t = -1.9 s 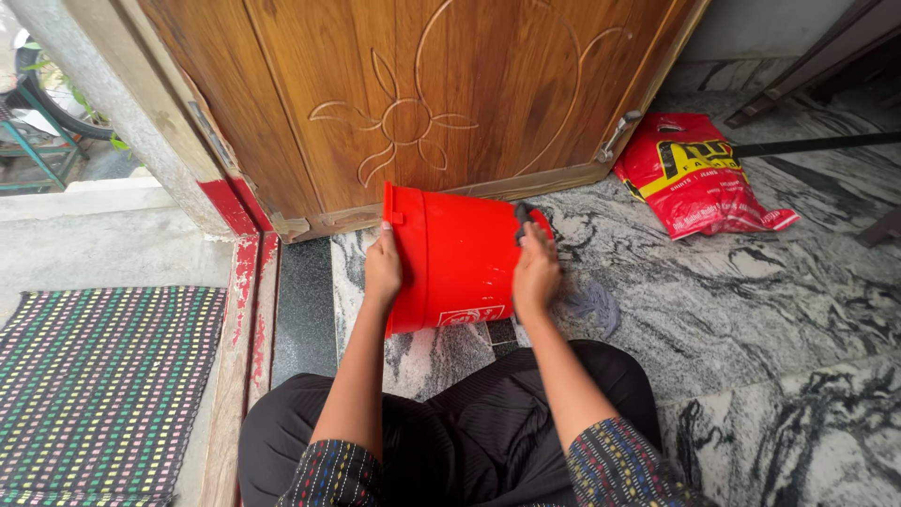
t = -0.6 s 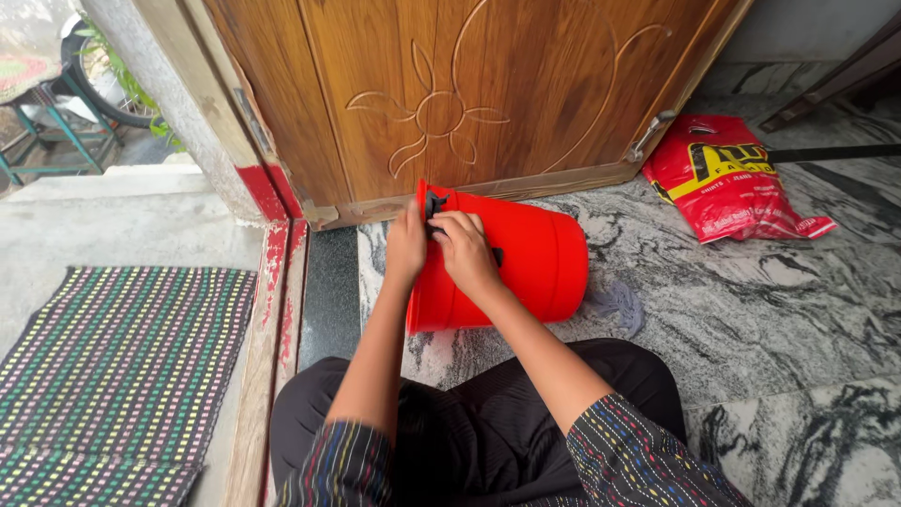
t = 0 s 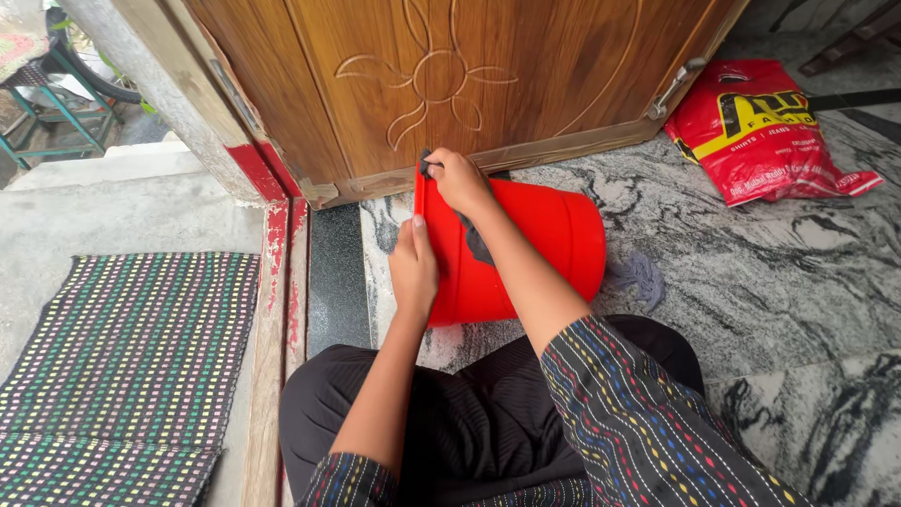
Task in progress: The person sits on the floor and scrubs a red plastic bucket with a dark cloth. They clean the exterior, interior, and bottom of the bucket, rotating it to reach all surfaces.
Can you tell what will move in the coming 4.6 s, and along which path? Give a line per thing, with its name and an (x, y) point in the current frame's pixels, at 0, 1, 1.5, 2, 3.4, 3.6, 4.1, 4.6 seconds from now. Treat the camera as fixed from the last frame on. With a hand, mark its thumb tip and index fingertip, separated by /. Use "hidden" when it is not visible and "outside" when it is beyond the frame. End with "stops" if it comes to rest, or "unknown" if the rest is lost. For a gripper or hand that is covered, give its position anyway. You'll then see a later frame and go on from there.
dark grey cloth: (473, 237) (471, 230) (588, 237) (481, 205) (543, 238) (532, 239) (554, 206) (475, 249)
left hand: (416, 220)/(426, 228) (431, 240)/(437, 256) (428, 224)/(438, 243) (430, 205)/(440, 230) (421, 226)/(435, 248) (425, 224)/(437, 249) (429, 232)/(430, 269) (412, 171)/(416, 180)
right hand: (431, 167)/(428, 161) (431, 169)/(434, 173) (552, 182)/(560, 189) (476, 232)/(478, 203) (575, 173)/(589, 189) (520, 243)/(543, 204) (508, 164)/(515, 180) (436, 267)/(440, 240)

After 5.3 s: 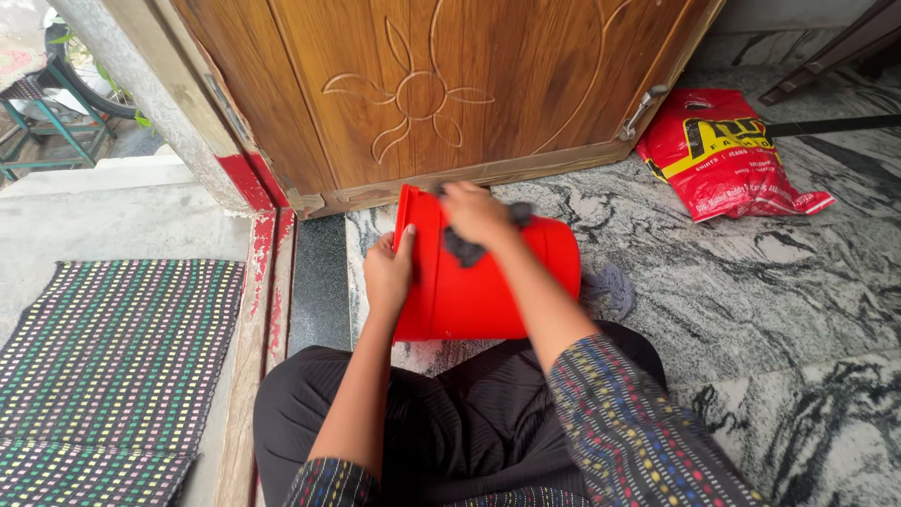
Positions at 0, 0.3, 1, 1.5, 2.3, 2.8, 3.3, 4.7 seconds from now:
red plastic bucket: (484, 270) (492, 269) (453, 241) (455, 248) (472, 248) (463, 247) stops
dark grey cloth: (467, 239) (554, 241) (498, 225) (460, 228) (462, 205) (472, 247) (459, 219) (490, 252)
left hand: (410, 229)/(410, 245) (411, 243)/(410, 263) (363, 277)/(371, 287) (383, 267)/(398, 284) (469, 156)/(470, 144) (455, 158)/(465, 146) (446, 152)/(443, 150) (428, 139)/(429, 153)
right hand: (448, 199)/(449, 193) (558, 211)/(560, 216) (499, 220)/(493, 197) (456, 218)/(444, 195) (398, 212)/(402, 182) (492, 280)/(475, 258) (453, 253)/(451, 234) (452, 193)/(443, 193)

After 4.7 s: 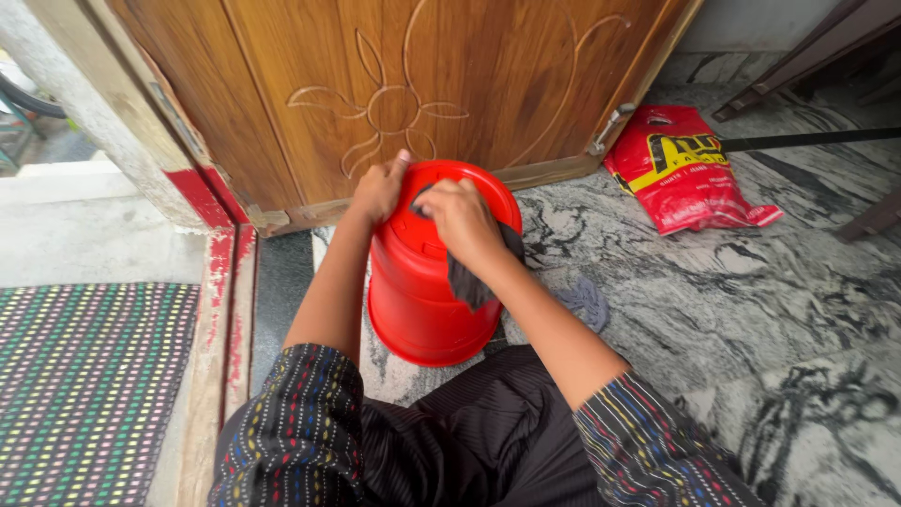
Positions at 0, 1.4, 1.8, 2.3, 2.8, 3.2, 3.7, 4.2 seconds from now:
red plastic bucket: (439, 268) (448, 264) (446, 264) (451, 264) (454, 266) (452, 265) (461, 258) (452, 265)
dark grey cloth: (473, 268) (504, 240) (502, 236) (507, 240) (473, 232) (501, 247) (456, 330) (432, 241)
left hand: (404, 151)/(405, 164) (408, 158)/(412, 167) (391, 142)/(409, 165) (392, 138)/(401, 176) (431, 170)/(419, 173) (425, 167)/(415, 172) (432, 166)/(418, 169) (418, 171)/(414, 169)
right hand: (431, 208)/(422, 207) (418, 221)/(410, 214) (409, 196)/(406, 190) (412, 201)/(409, 195) (442, 168)/(445, 165) (501, 181)/(502, 177) (474, 242)/(476, 249) (423, 194)/(445, 163)

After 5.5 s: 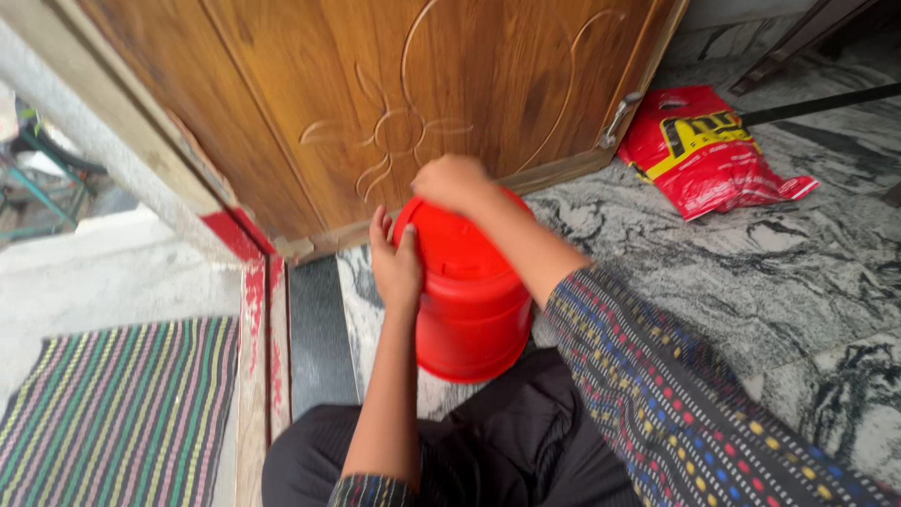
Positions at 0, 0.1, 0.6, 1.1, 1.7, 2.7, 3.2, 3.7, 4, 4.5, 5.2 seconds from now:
red plastic bucket: (465, 284) (467, 283) (465, 278) (444, 268) (426, 275) (429, 266) (425, 271) (412, 258) (409, 264) (405, 263) (421, 258)
dark grey cloth: (495, 217) (498, 214) (517, 191) (475, 171) (468, 205) (452, 273) (521, 198) (446, 231) (425, 247) (418, 255) (406, 256)
left hand: (410, 228)/(381, 207) (409, 225)/(382, 207) (439, 242)/(424, 217) (440, 303)/(456, 223) (470, 309)/(448, 224) (436, 294)/(409, 229) (441, 274)/(401, 214) (365, 242)/(346, 216) (371, 227)/(343, 200) (370, 231)/(343, 201) (352, 239)/(353, 216)
right hand: (422, 188)/(428, 190) (454, 176)/(467, 180) (508, 190)/(521, 194) (475, 172)/(469, 172) (464, 223)/(460, 208) (486, 224)/(451, 232) (549, 77)/(506, 97) (390, 254)/(408, 207) (413, 271)/(409, 257) (413, 270)/(409, 264) (364, 246)/(362, 208)

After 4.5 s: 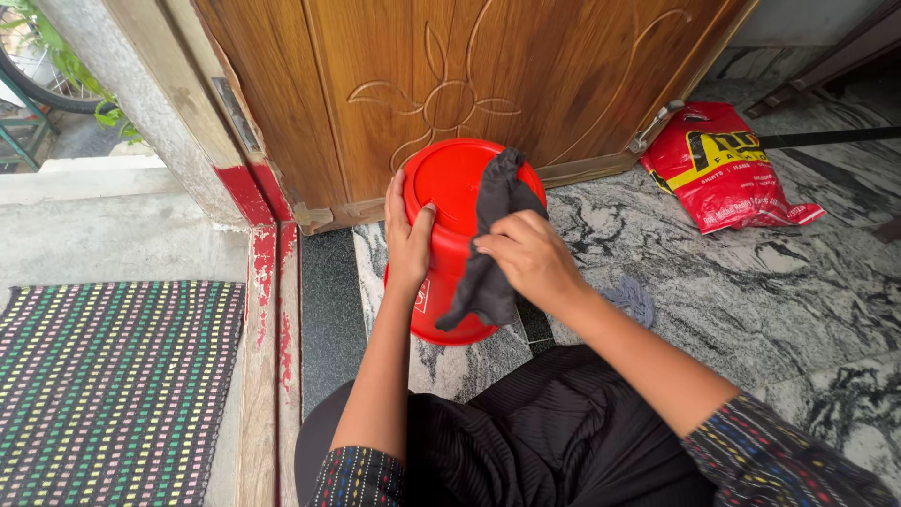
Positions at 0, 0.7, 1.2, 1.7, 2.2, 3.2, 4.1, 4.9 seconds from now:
red plastic bucket: (459, 244) (469, 240) (463, 241) (478, 235) (504, 237) (507, 237) (523, 289) (517, 274)
dark grey cloth: (493, 237) (468, 236) (572, 186) (561, 263) (600, 236) (641, 246) (521, 283) (526, 204)
left hand: (428, 206)/(401, 170) (402, 212)/(402, 188) (392, 265)/(393, 271) (397, 246)/(416, 246) (405, 187)/(396, 169) (421, 244)/(418, 181) (426, 288)/(428, 230) (427, 274)/(423, 222)
right hand: (486, 252)/(483, 245) (426, 220)/(426, 180) (629, 160)/(613, 151) (566, 255)/(548, 250) (597, 230)/(572, 223) (641, 239)/(638, 228) (493, 296)/(509, 286) (432, 220)/(450, 197)

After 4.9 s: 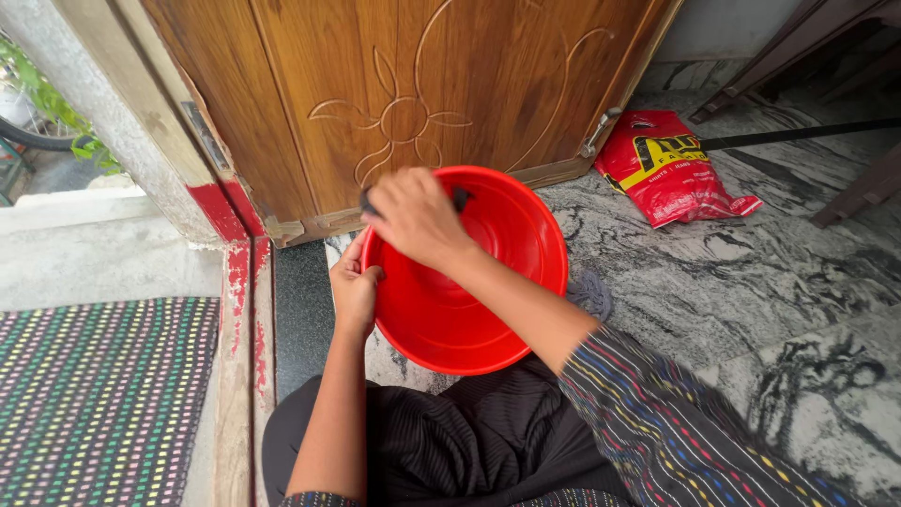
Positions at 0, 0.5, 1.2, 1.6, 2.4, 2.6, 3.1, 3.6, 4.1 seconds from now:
red plastic bucket: (465, 270) (445, 247) (457, 263) (440, 234) (482, 302) (462, 295) (453, 269) (437, 275) (474, 275)
dark grey cloth: (453, 200) (503, 211) (516, 250) (513, 267) (518, 238) (520, 285) (473, 339) (516, 346) (606, 265)
left hand: (379, 275)/(373, 227) (366, 273)/(350, 228) (419, 177)/(398, 176) (351, 188)/(348, 192) (468, 221)/(472, 206) (420, 254)/(440, 240) (382, 255)/(395, 232) (370, 265)/(355, 260) (385, 263)/(378, 284)
right hand: (369, 220)/(383, 197) (479, 163)/(502, 157) (515, 202)/(533, 190) (527, 246)/(528, 243) (522, 185)/(513, 198) (513, 217)/(506, 212) (429, 253)/(429, 248) (528, 318)/(527, 279) (619, 255)/(647, 204)

